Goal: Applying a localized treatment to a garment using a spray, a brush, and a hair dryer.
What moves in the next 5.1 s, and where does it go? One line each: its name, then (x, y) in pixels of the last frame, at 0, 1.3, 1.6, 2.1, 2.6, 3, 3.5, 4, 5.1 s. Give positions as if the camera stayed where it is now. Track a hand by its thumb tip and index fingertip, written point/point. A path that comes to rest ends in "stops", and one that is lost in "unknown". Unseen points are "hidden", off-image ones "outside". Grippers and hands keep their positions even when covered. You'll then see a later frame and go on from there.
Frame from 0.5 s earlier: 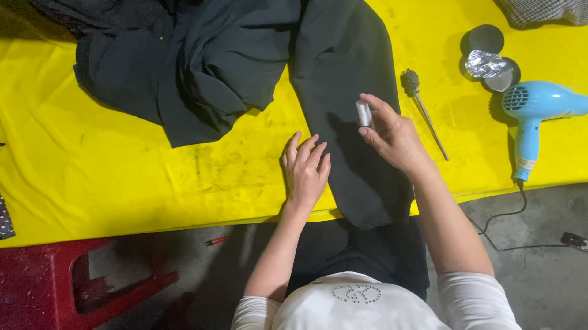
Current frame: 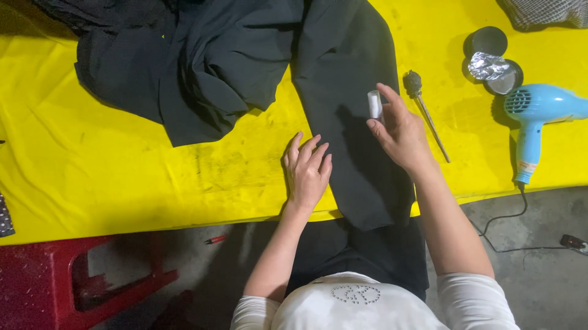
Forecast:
small clear spray bottle with white cap: (375, 105) (366, 127) (378, 116) (371, 103) (464, 75) (450, 82) stops
thin-handled brush with dark gray head: (426, 114) (426, 114) (426, 114) (426, 114) (426, 114) (426, 114) (426, 114) (427, 114) (400, 130)
right hand: (369, 123)/(376, 87) (362, 137)/(365, 95) (369, 127)/(377, 98) (361, 114)/(370, 79) (448, 85)/(478, 55) (433, 84)/(471, 55) (438, 111)/(464, 92) (435, 131)/(437, 127) (409, 157)/(403, 139)

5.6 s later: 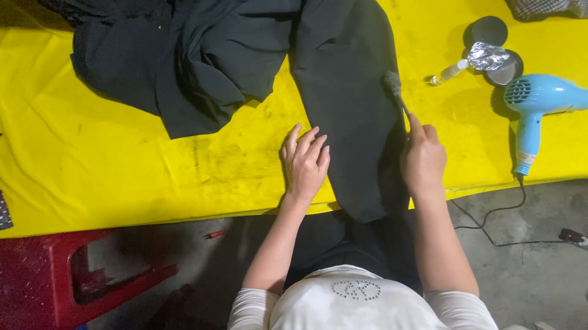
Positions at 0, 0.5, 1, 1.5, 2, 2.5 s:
thin-handled brush with dark gray head: (405, 110) (514, 76) (501, 59) (506, 60) (531, 48) (345, 135)
right hand: (412, 147)/(403, 119) (511, 116)/(511, 92) (508, 84)/(502, 66) (509, 86)/(504, 69) (524, 93)/(528, 73) (368, 152)/(356, 139)

